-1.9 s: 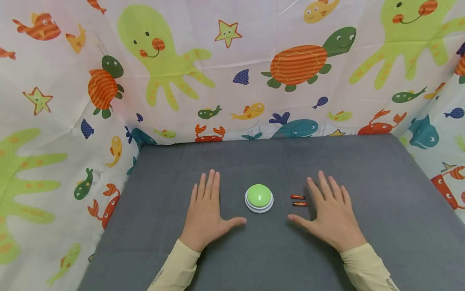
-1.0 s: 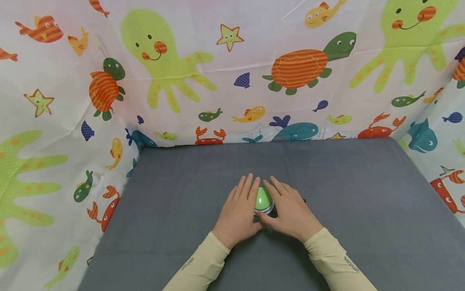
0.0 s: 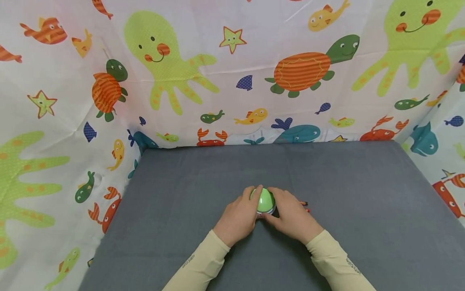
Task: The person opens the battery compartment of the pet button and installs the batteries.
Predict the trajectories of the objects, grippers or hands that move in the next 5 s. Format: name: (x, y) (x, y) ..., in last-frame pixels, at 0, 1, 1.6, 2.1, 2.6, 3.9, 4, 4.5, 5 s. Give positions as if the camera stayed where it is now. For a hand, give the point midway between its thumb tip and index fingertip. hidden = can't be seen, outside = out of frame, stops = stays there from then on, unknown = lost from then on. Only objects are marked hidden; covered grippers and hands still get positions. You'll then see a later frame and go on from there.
white battery cover: hidden hidden hidden (266, 214) (264, 213) (264, 212) (263, 210) (265, 210) (326, 212)
left hand: (262, 199) (262, 195) (261, 205) (265, 218) stops
right hand: (265, 202) (273, 197) (271, 205) (272, 217) (267, 213) (266, 215) (267, 216) (272, 213) (328, 216)

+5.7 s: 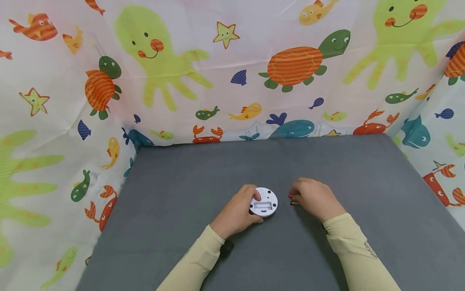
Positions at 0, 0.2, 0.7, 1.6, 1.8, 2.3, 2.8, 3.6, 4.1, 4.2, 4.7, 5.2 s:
orange and black battery: (294, 196) (293, 197) (271, 199) (263, 204) (263, 205) (262, 205) (263, 204) (262, 206) (263, 205) (263, 205) (262, 205) hidden
orange and black battery: (294, 203) (294, 203) (294, 203) (294, 203) (294, 203) (294, 203) (294, 203) (294, 203) (294, 203) (295, 203) (289, 199) (258, 208)
right hand: (293, 197) (293, 197) (273, 200) (270, 197) (271, 198) (271, 194) (268, 194) (270, 200) (288, 194) (295, 198) (290, 200) (261, 209)

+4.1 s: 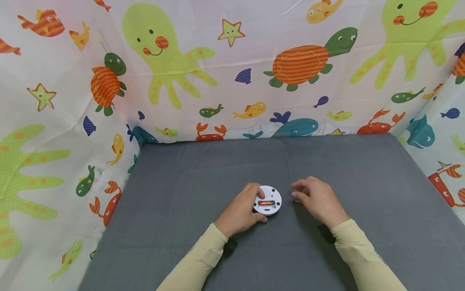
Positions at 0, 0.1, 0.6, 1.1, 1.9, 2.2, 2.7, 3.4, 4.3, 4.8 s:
white battery cover: (331, 208) (331, 208) (331, 208) (331, 208) (331, 208) (331, 208) (331, 208) (331, 208) (317, 204) (270, 197)
orange and black battery: (298, 201) (299, 202) (292, 198) (261, 205) stops
right hand: (291, 192) (298, 196) (293, 199) (264, 206) (262, 199) (262, 202) (264, 202) (289, 196) (318, 208) (276, 203)

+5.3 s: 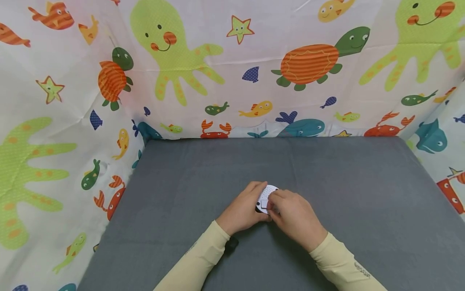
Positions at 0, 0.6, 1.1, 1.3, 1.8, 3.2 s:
right hand: (273, 209) (271, 209) (273, 208) (273, 208) (276, 200) (286, 195)

